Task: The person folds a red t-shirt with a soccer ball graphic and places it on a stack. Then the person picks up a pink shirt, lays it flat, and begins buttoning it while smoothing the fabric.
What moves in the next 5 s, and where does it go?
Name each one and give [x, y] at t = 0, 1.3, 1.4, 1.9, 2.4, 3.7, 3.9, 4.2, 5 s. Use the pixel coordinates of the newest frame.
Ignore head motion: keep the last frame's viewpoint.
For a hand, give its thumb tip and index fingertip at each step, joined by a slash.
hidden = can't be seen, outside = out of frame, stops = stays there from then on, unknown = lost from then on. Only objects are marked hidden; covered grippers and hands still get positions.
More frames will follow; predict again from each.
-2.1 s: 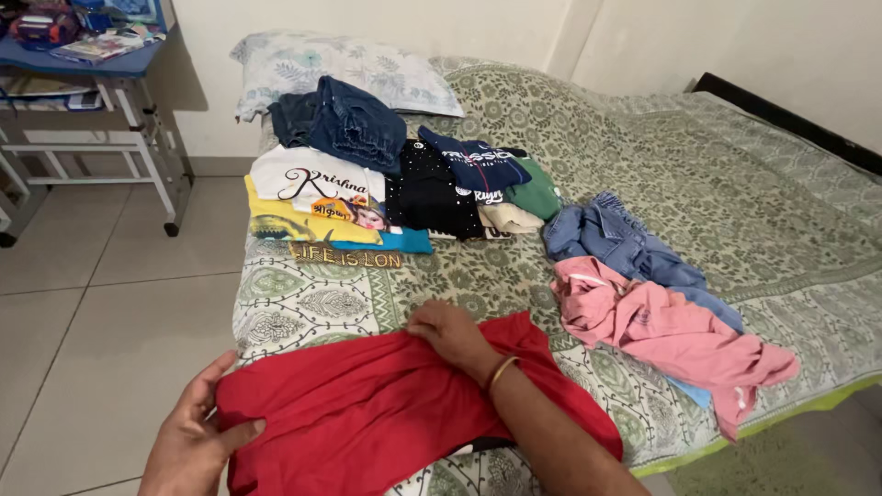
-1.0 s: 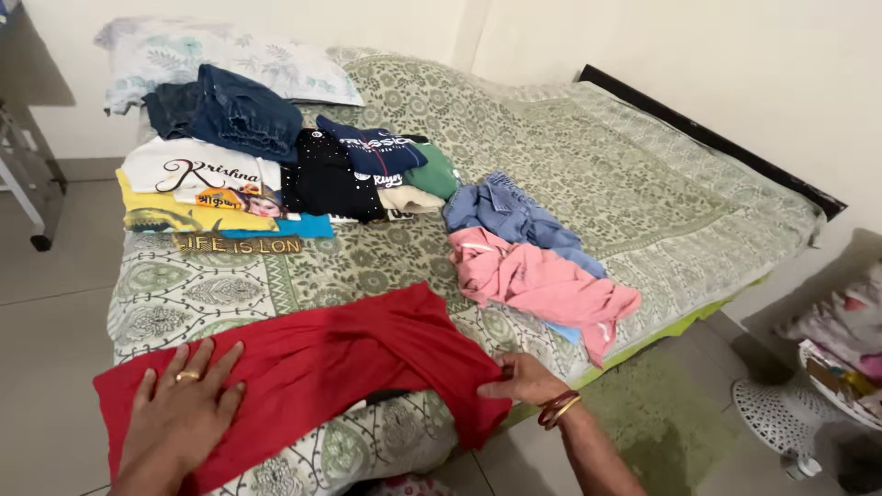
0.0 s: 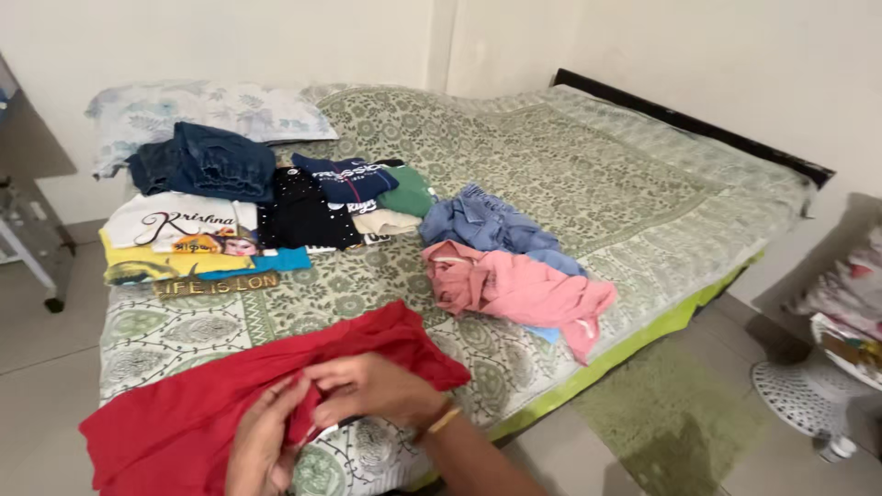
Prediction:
red soccer ball t-shirt: [262, 386] [280, 404] [284, 406] [278, 401] [268, 392] [273, 399] [268, 396] [275, 393] [272, 389]
left hand: [304, 382]/[306, 371] [222, 405]/[223, 388] [209, 401]/[214, 391] [234, 396]/[214, 377] [164, 396]/[175, 405] [391, 352]/[379, 366] [389, 337]/[380, 316] [382, 349]/[377, 331] [375, 356]/[376, 334]
right hand: [325, 415]/[304, 384] [390, 309]/[394, 319] [390, 308]/[393, 315] [393, 308]/[399, 318] [404, 299]/[406, 304] [421, 303]/[416, 307] [426, 301]/[421, 305] [421, 319]/[417, 314] [439, 327]/[435, 324]

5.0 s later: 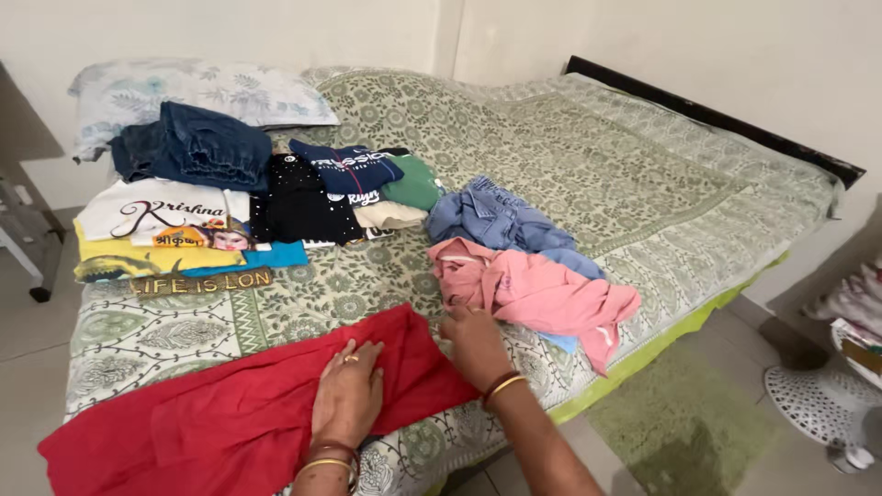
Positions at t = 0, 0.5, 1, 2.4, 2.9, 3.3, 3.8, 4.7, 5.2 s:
red soccer ball t-shirt: [262, 406] [252, 418] [273, 422] [277, 414] [265, 422] [260, 426] [263, 421] [232, 430] [239, 432]
left hand: [376, 370]/[378, 345] [328, 387]/[300, 357] [155, 434]/[140, 396] outside [120, 493]/outside [101, 491]/outside [72, 494]/[97, 489] [56, 481]/outside [55, 480]/[68, 474]
right hand: [448, 338]/[443, 334] [366, 358]/[376, 325] [372, 357]/[380, 322] [394, 356]/[378, 339] outside/[57, 474] [93, 427]/[88, 422] outside [208, 427]/[209, 369] [276, 353]/[262, 335]

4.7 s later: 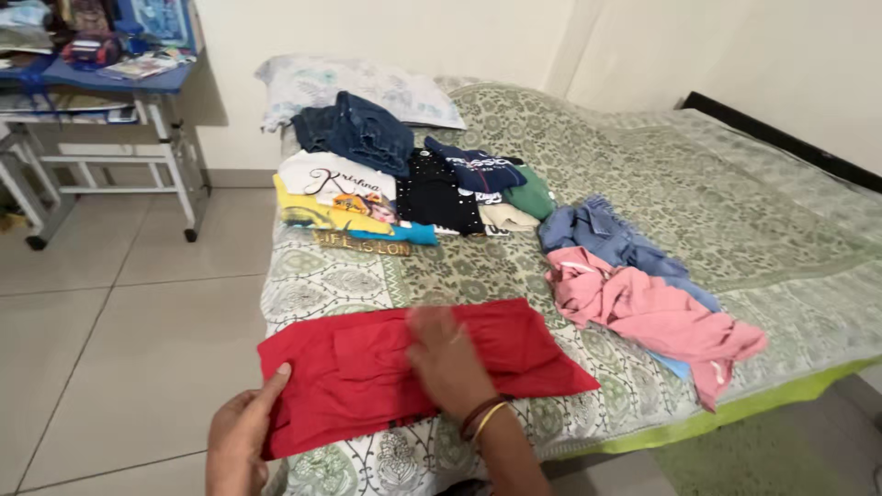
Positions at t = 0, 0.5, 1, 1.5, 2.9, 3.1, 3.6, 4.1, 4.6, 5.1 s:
red soccer ball t-shirt: [407, 369] [407, 374] [474, 354] [506, 354] [528, 357] [517, 348] [501, 357] [503, 357] [494, 361] [492, 355]
left hand: [285, 372]/[284, 395] [285, 371]/[285, 371] [409, 301]/[405, 291] [474, 325]/[465, 316] [517, 359]/[495, 326] [488, 396]/[449, 323] [471, 398]/[453, 378] [465, 396]/[468, 366] [471, 401]/[484, 366] [473, 408]/[470, 366]
right hand: [401, 360]/[401, 315] [447, 317]/[427, 301] [427, 311]/[402, 310] [505, 318]/[490, 309] [595, 315]/[576, 309] [574, 297]/[567, 285] [430, 301]/[439, 303] [423, 301]/[432, 301] [517, 329]/[517, 311] [519, 303]/[525, 300]

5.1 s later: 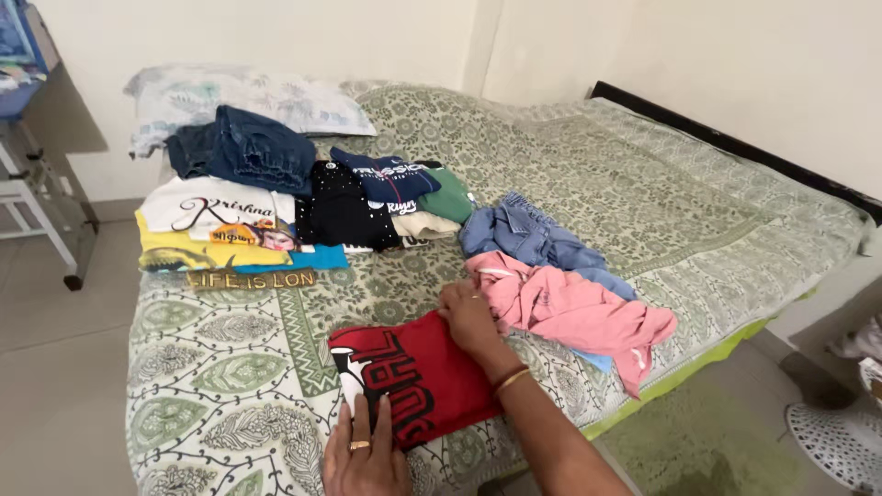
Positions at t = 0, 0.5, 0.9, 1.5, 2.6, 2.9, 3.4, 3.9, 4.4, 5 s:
red soccer ball t-shirt: [413, 379] [420, 382] [424, 385] [321, 270] [335, 432] [325, 426] [331, 422] [325, 434] [331, 427] [343, 433]
left hand: [392, 448]/[383, 402] [387, 369]/[333, 365] [389, 381]/[350, 393] [379, 318]/[374, 294] [316, 446]/[302, 413] [343, 469]/[301, 414] [294, 456]/[289, 469] [340, 478]/outside [331, 461]/[314, 469] [328, 471]/[326, 478]
right hand: [442, 314]/[447, 310] [431, 360]/[424, 339] [447, 359]/[437, 331] [353, 320]/[337, 304] [437, 397]/[450, 352] [366, 442]/[363, 396] [377, 425]/[375, 389] [378, 430]/[376, 394] [407, 441]/[423, 444] [404, 439]/[395, 434]

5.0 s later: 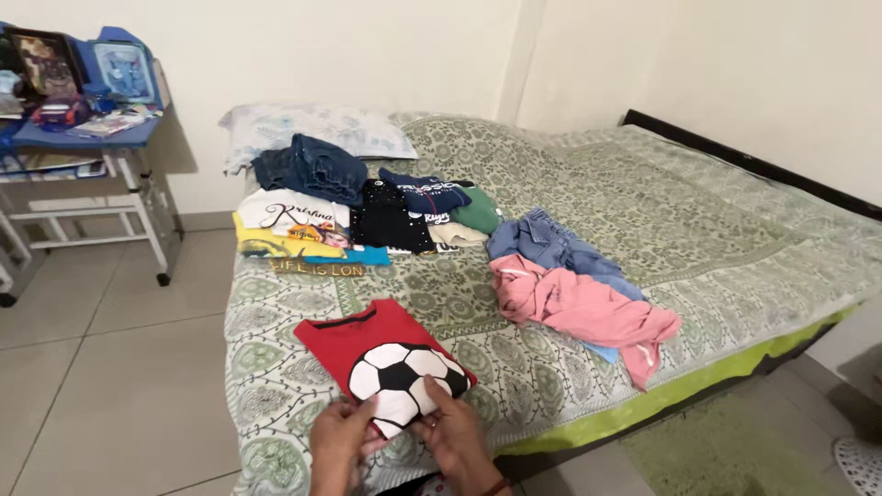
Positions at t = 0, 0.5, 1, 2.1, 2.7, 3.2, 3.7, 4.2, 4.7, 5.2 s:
red soccer ball t-shirt: [386, 364] [401, 330] [298, 182] [279, 219] stops
left hand: [373, 395]/[371, 403] [323, 359]/[302, 331] [337, 346]/[308, 320] [332, 350]/[308, 325] [333, 358]/[308, 333] [338, 364]/[308, 335] [342, 374]/[316, 343] [343, 387]/[320, 353] [347, 390]/[330, 358] [363, 390]/[330, 362]
right hand: [431, 380]/[424, 380] [436, 320]/[437, 310] [319, 171]/[321, 150] [336, 279]/[340, 272] [471, 333]/[465, 321] [461, 350]/[454, 331] [453, 360]/[457, 337] [453, 364]/[457, 339] stops

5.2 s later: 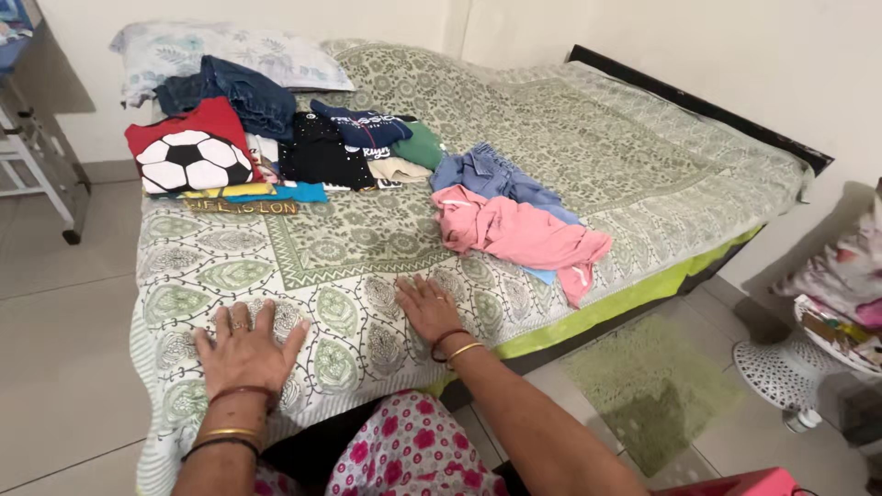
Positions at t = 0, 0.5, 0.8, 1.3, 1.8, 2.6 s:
pink shirt: [524, 233] [524, 233] [524, 233] [524, 233] [457, 256] [368, 268]
left hand: [302, 326]/[266, 302] [318, 323]/[287, 293] [314, 318]/[279, 285] [320, 324]/[289, 291] [316, 328]/[284, 300] [317, 320]/[289, 292]
right hand: [400, 301]/[401, 279] [393, 307]/[387, 288] [391, 314]/[386, 295] [473, 249]/[484, 212] [368, 251]/[362, 228] [379, 293]/[403, 256]

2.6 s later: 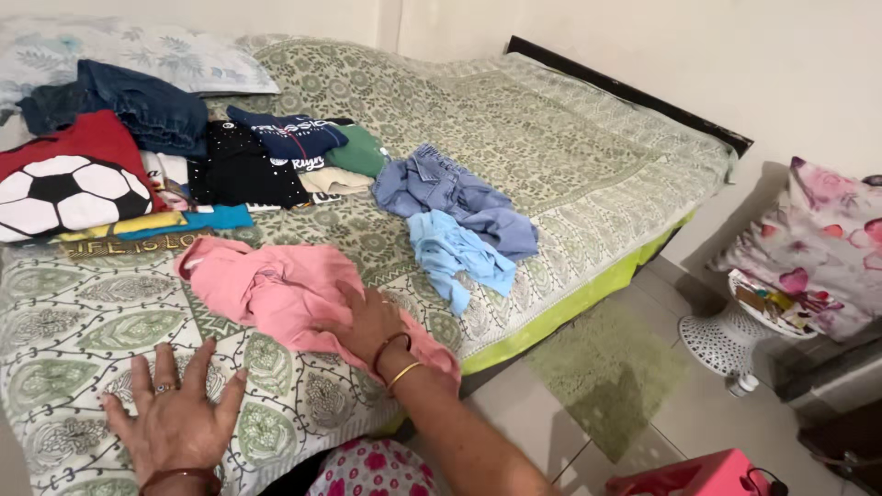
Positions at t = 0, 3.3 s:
left hand: [243, 373]/[207, 342] [217, 385]/[205, 366]
right hand: [316, 330]/[344, 282] [424, 213]/[412, 195]

